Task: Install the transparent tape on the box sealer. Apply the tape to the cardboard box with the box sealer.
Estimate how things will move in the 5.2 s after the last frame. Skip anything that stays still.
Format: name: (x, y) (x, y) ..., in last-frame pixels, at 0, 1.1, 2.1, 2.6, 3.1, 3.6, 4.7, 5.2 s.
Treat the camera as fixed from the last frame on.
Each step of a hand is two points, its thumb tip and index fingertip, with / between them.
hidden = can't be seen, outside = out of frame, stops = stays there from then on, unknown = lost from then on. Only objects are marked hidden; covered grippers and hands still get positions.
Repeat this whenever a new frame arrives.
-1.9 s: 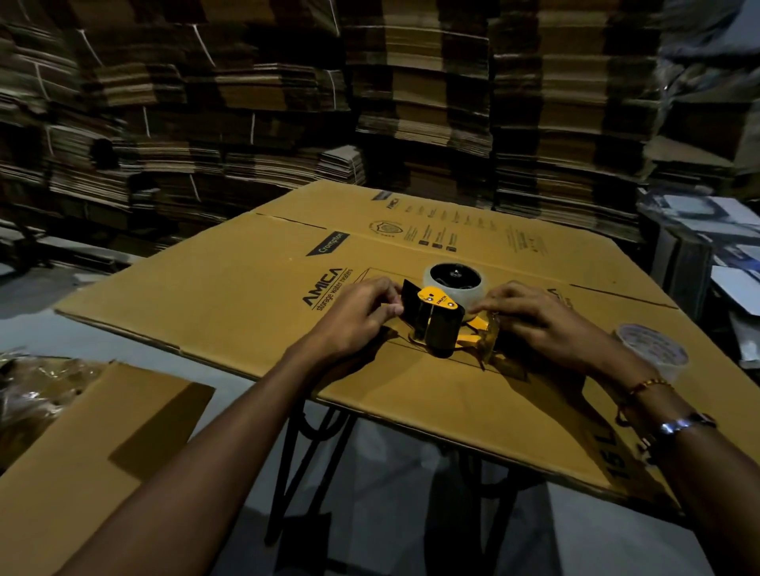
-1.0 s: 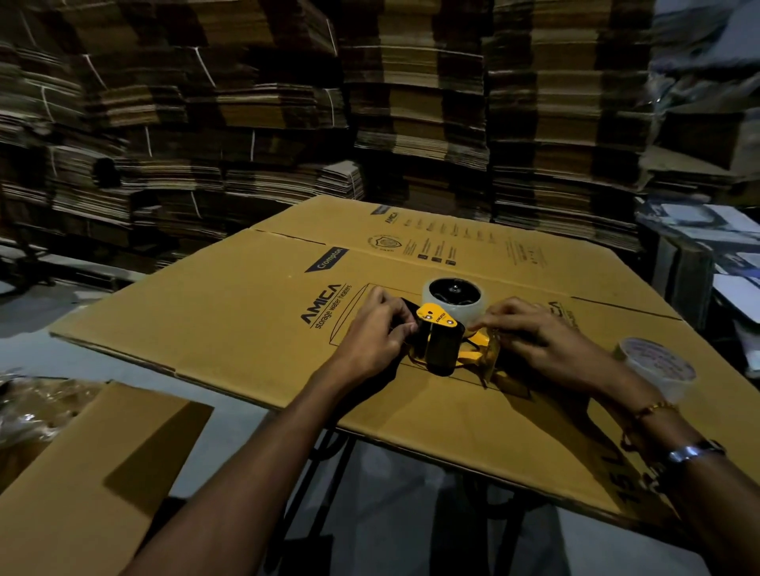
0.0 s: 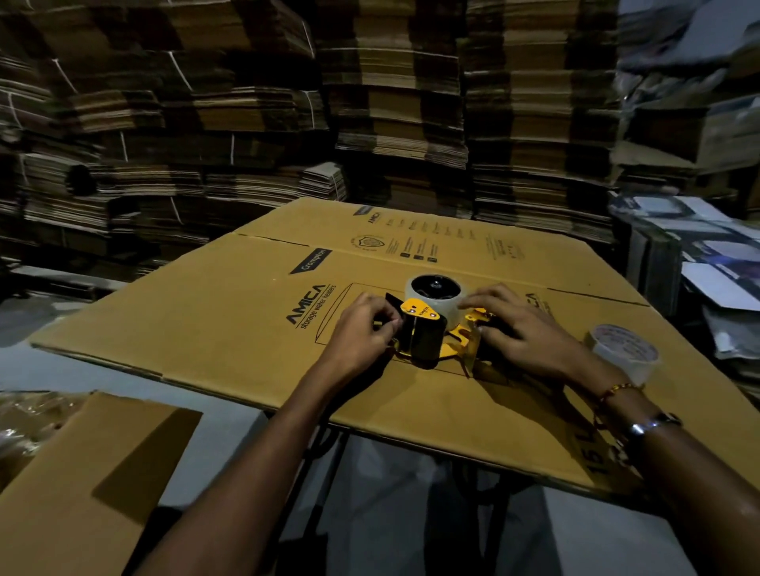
yellow and black tape dispenser with clear tape roll: (437, 321) (436, 322) (437, 314) (435, 317) (435, 311) (480, 276) (493, 381) (483, 388)
left hand: (396, 319)/(398, 323) (394, 320)/(394, 325) (362, 296)/(376, 295) (343, 320)/(354, 304) (359, 312)/(372, 299) (379, 303)/(384, 302) (430, 370)/(436, 371) (431, 366)/(436, 371)
right hand: (477, 326)/(458, 302) (455, 330)/(457, 324) (466, 331)/(463, 296) (465, 330)/(458, 316) (469, 329)/(455, 327) (509, 297)/(493, 286) (518, 446)/(533, 397) (496, 480)/(512, 414)

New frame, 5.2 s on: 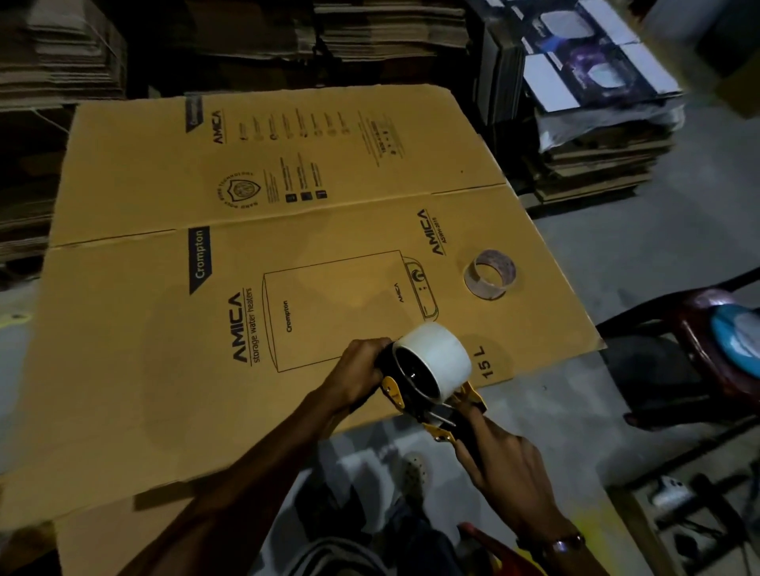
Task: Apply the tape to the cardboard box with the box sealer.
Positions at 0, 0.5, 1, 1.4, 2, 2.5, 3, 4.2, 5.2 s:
yellow and black tape dispenser with clear tape roll: (427, 382) (421, 384) (419, 381) (414, 380) (415, 382) (418, 382) (438, 404) (451, 432) (456, 441)
left hand: (384, 364)/(389, 368) (380, 369)/(391, 365) (376, 365)/(394, 356) (378, 369)/(373, 338) unknown
right hand: (453, 450)/(454, 411) (450, 444)/(447, 410) (452, 447)/(452, 414) (450, 444)/(447, 412) (452, 440)/(448, 408) (458, 436)/(453, 408) (480, 470)/(473, 439) (485, 497)/(478, 468) (490, 514)/(486, 486)

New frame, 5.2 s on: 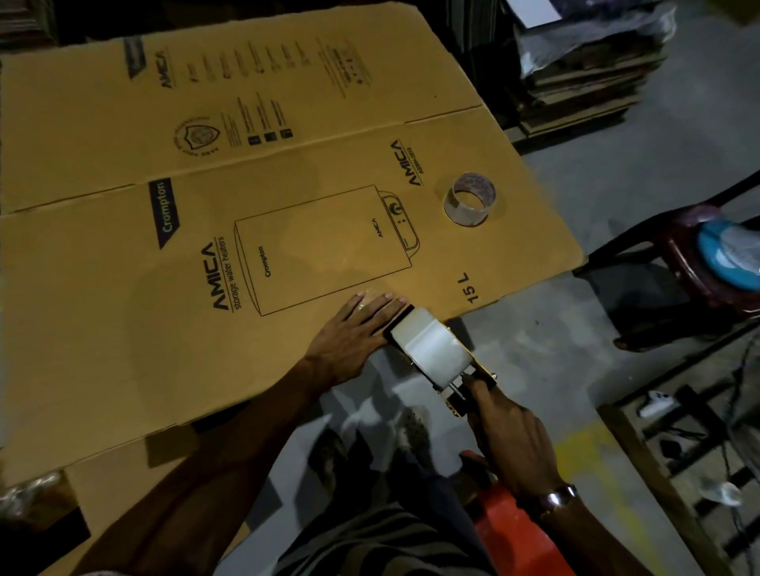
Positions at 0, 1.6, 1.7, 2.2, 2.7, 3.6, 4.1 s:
yellow and black tape dispenser with clear tape roll: (439, 360) (505, 437) (507, 424) (465, 358) (406, 310) (385, 145) (360, 151)
left hand: (366, 346)/(401, 314) (374, 358)/(407, 313) (374, 359)/(395, 316) (377, 323)/(386, 318) (347, 267)/(360, 261) (332, 155)/(336, 151) (318, 172)/(317, 166)
right hand: (476, 421)/(470, 395) (500, 490)/(507, 468) (501, 486)/(503, 463) (476, 423)/(462, 407) (431, 371)/(450, 386) (424, 168)/(410, 141) (399, 165)/(384, 136)

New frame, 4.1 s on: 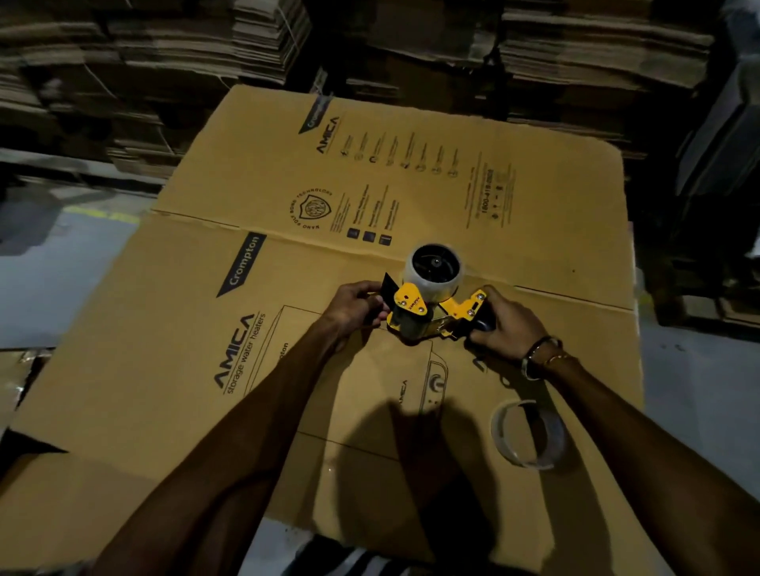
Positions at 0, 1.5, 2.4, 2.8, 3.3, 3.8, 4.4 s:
yellow and black tape dispenser with clear tape roll: (432, 302) (428, 310) (428, 310) (428, 310) (428, 310) (435, 306) (362, 292)
empty tape core: (527, 433) (527, 433) (527, 433) (527, 433) (525, 433) (523, 394) (513, 344)
left hand: (375, 303)/(384, 292) (318, 502)/(337, 459) (312, 521)/(338, 463) (319, 502)/(328, 488) (382, 383)/(394, 356) (404, 347)/(414, 320) (358, 346)/(349, 301)
right hand: (469, 336)/(474, 294) (388, 523)/(386, 503) (367, 567)/(374, 544) (390, 548)/(384, 530) (506, 464)/(524, 445) (516, 421)/(515, 416) (506, 367)/(511, 361)

